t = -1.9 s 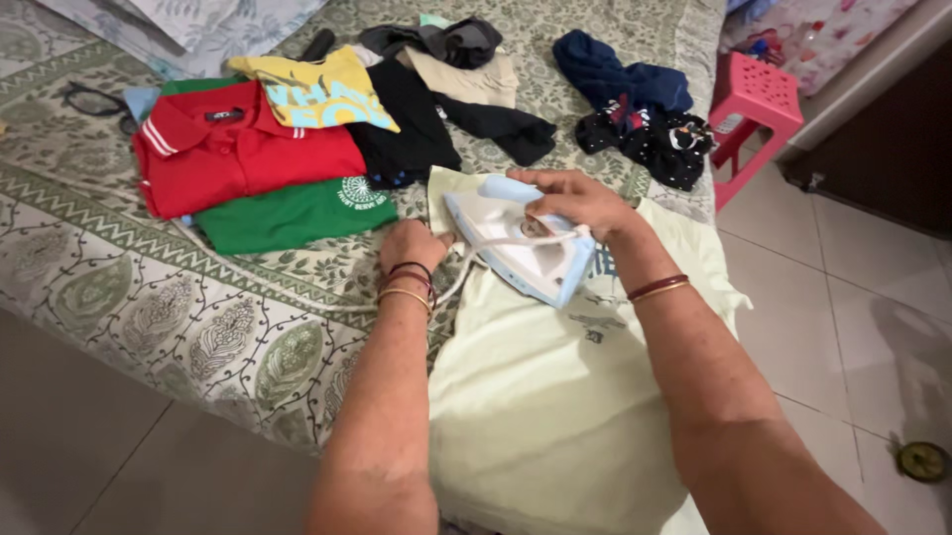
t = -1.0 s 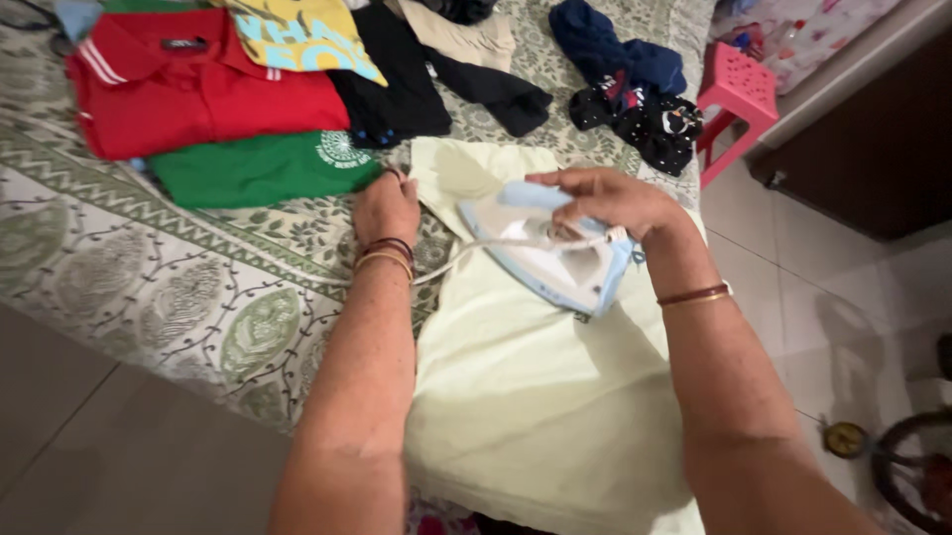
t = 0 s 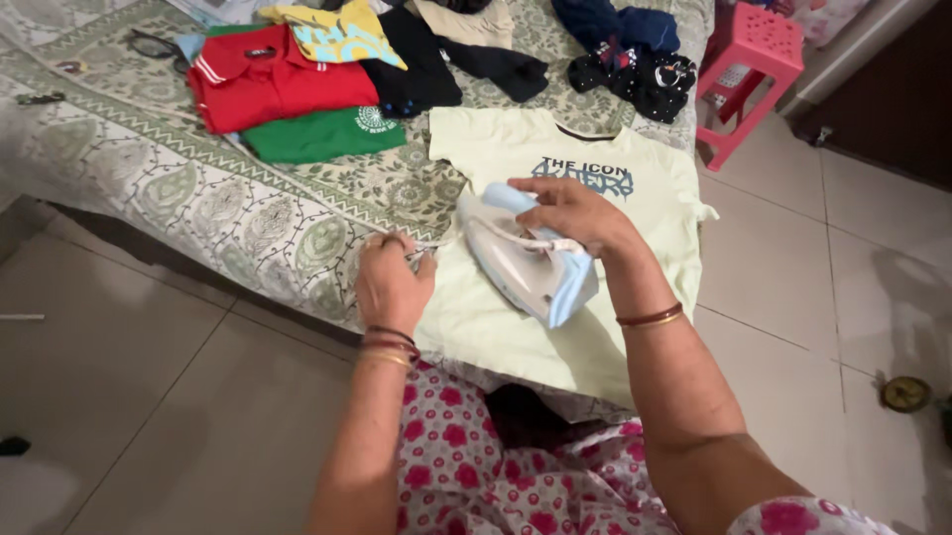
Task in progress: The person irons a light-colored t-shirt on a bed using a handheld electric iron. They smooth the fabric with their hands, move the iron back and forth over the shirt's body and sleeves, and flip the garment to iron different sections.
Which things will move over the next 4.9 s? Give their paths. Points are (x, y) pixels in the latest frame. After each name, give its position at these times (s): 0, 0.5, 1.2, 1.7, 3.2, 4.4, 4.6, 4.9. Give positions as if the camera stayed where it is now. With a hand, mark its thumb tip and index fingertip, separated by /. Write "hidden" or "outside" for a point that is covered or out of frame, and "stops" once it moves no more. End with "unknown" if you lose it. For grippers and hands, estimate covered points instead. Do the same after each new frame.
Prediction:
blue and white electric iron: (528, 253) (514, 295) (548, 323) (579, 321) (592, 312) (581, 434) (588, 308) (594, 287)
pale green printed t-shirt: (562, 245) (569, 233) (572, 233) (564, 239) (571, 223) (556, 353) (563, 235) (557, 251)
left hand: (429, 256)/(410, 250) (415, 304)/(416, 313) (432, 303)/(416, 291) (430, 304)/(419, 293) (437, 338)/(431, 311) (456, 367)/(431, 331) (454, 373)/(428, 334) (445, 337)/(424, 307)
right hand: (522, 224)/(507, 191) (504, 269)/(500, 223) (545, 296)/(553, 247) (579, 286)/(604, 248) (592, 297)/(619, 249) (615, 491)/(599, 440) (592, 311)/(612, 259) (598, 261)/(625, 226)

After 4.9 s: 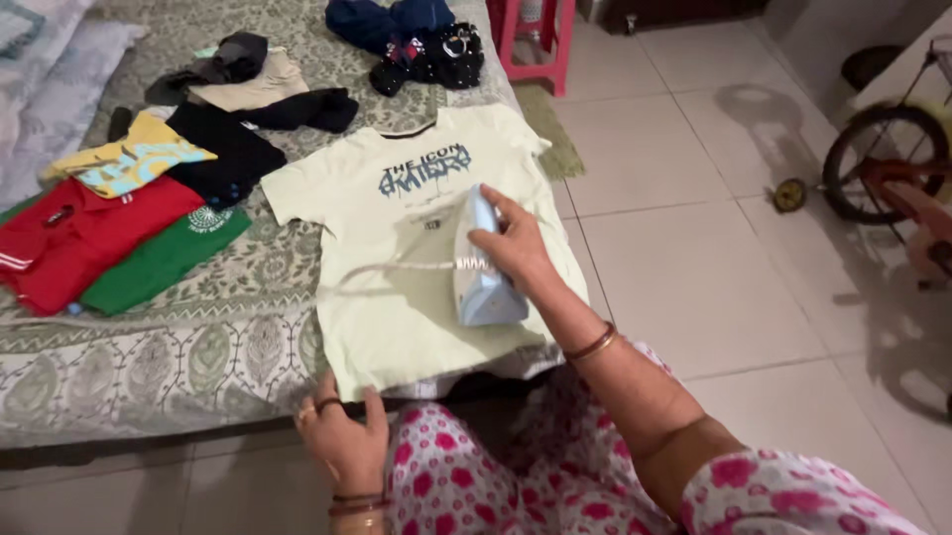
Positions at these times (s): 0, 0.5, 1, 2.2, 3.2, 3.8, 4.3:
blue and white electric iron: (483, 260) (486, 253) (487, 257) (491, 268) (510, 254) (505, 286) (503, 272)
pale green printed t-shirt: (428, 245) (426, 226) stops
left hand: (368, 387)/(330, 371) (387, 290)/(322, 275) (345, 291)/(303, 280) (311, 308)/(267, 288) (263, 331)/(219, 332) (398, 277)/(388, 257) (417, 260)/(374, 234)
right hand: (472, 235)/(482, 185) (473, 221)/(491, 170) (462, 239)/(483, 187) (472, 242)/(491, 185) (485, 243)/(497, 183) (489, 259)/(493, 205) (488, 248)/(493, 192)

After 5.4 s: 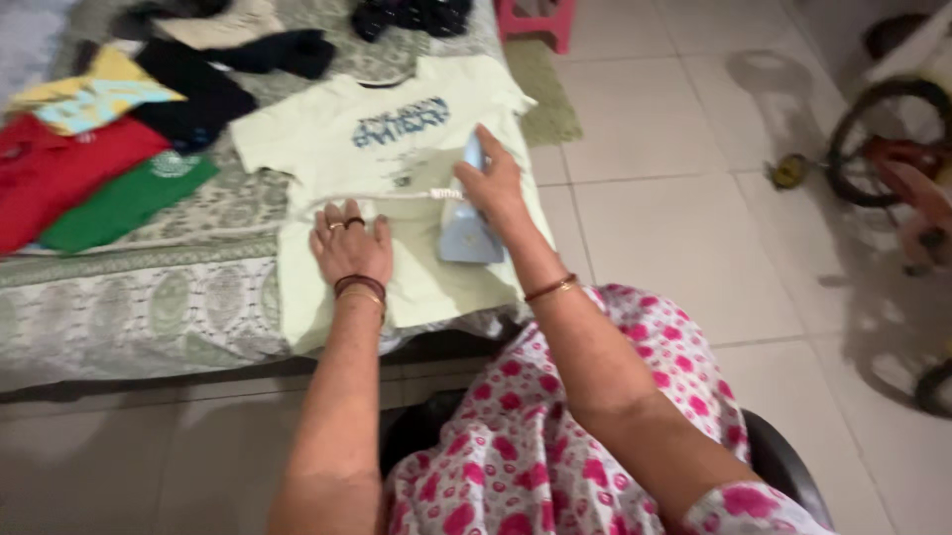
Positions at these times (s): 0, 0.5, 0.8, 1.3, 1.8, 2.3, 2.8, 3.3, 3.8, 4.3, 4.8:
blue and white electric iron: (472, 201) (473, 208) (469, 220) (474, 233) (455, 251) (472, 212) (472, 226) (467, 231) (472, 208) (469, 201) (421, 177)
pale green printed t-shirt: (405, 196) (414, 202) (403, 200) (398, 188) (378, 197) (376, 188) (372, 197) (368, 184) (392, 197) (377, 200) (354, 202)
left hand: (380, 220)/(351, 207) (320, 179)/(292, 182) (296, 173)/(288, 183) (316, 211)/(282, 224) (266, 230)/(240, 240) (283, 263)/(272, 260) (276, 264)/(257, 278) (283, 266)/(263, 262) (428, 304)/(418, 277) (432, 307)/(435, 295) (451, 330)/(439, 332)
right hand: (462, 167)/(484, 125) (465, 176)/(487, 126) (459, 190)/(477, 141) (456, 201)/(471, 147) (442, 224)/(459, 175) (456, 185)/(473, 136) (459, 199)/(476, 155) (442, 204)/(460, 150) (457, 175)/(476, 133) (459, 178)/(489, 130) (412, 157)/(431, 106)

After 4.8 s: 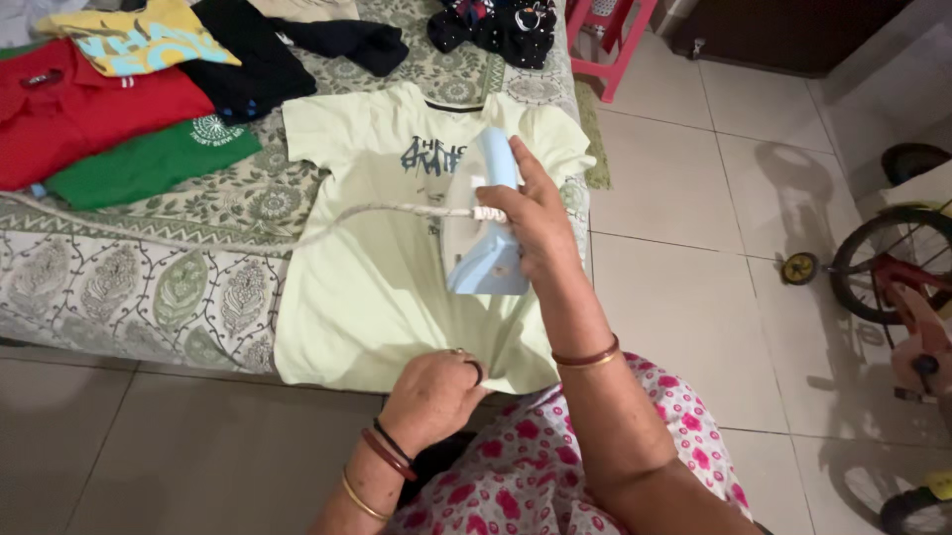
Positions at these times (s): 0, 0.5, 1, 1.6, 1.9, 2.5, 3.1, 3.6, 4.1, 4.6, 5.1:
blue and white electric iron: (485, 218) (457, 179) (450, 155) (436, 155) (425, 151) (469, 152) (468, 166) (436, 152) (422, 145) (421, 143) (414, 166)
pale green printed t-shirt: (416, 238) (426, 247) (437, 242) stops
left hand: (485, 390)/(471, 389) (409, 298)/(388, 258) (345, 249)/(318, 221) (334, 252)/(313, 226) (330, 254)/(311, 228) (328, 256)/(312, 226) (331, 255)/(313, 228) (338, 258)/(318, 231) stops
right hand: (484, 199)/(510, 145) (447, 148)/(464, 116) (438, 125)/(451, 91) (425, 122)/(462, 89) (406, 115)/(459, 81) (453, 115)/(503, 91) (460, 128)/(491, 99) (425, 115)/(437, 88) (420, 112)/(419, 85) (416, 108)/(422, 80) (414, 131)/(418, 93)

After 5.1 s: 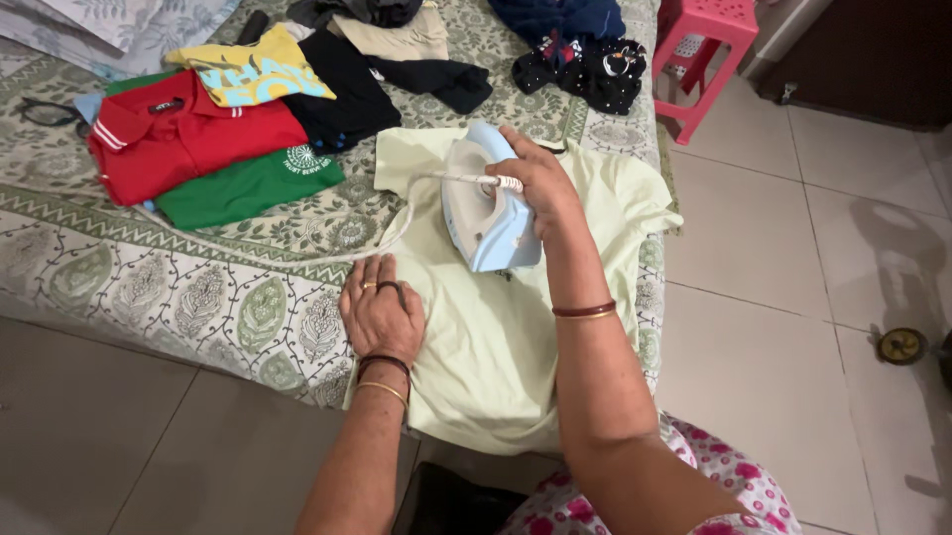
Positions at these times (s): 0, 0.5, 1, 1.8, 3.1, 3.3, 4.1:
blue and white electric iron: (486, 201) (481, 215) (497, 305) (272, 232) (306, 213) stops
pale green printed t-shirt: (501, 288) (501, 288) (501, 288) (501, 288) (506, 280) (507, 281) (556, 358)
left hand: (405, 283)/(388, 256) (405, 281)/(388, 252) (412, 278)/(390, 253) (297, 294)/(244, 286) (316, 336)/(305, 323) (335, 334)/(326, 327) (382, 461)/(387, 452)
right hand: (493, 170)/(499, 131) (478, 182)/(490, 151) (487, 280)/(503, 226) (336, 284)/(270, 174) (599, 273)/(618, 249) (602, 300)/(625, 299) (700, 390)/(717, 386)

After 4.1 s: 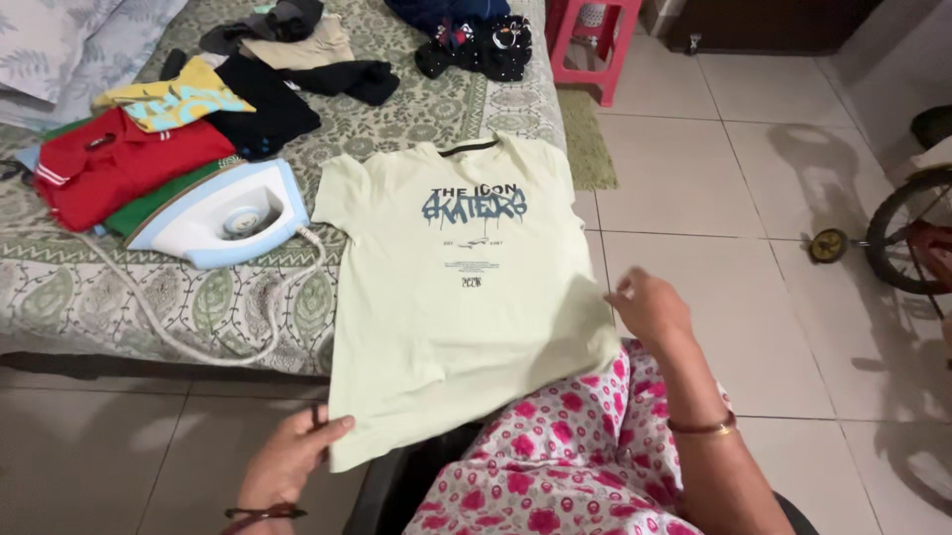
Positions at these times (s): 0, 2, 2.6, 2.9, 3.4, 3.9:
pale green printed t-shirt: (464, 285) (456, 251) (483, 265) (464, 261) (284, 93) (402, 214)
left hand: (348, 424)/(354, 418) (140, 302)/(110, 263) (287, 332)/(266, 301) (241, 355)/(223, 346) (73, 222)/(47, 193) (357, 376)/(364, 352)
right hand: (609, 295)/(624, 289) (633, 44)/(638, 32) (626, 146)/(611, 116) (622, 92)/(624, 75) (566, 47)/(566, 38) (574, 146)/(568, 139)

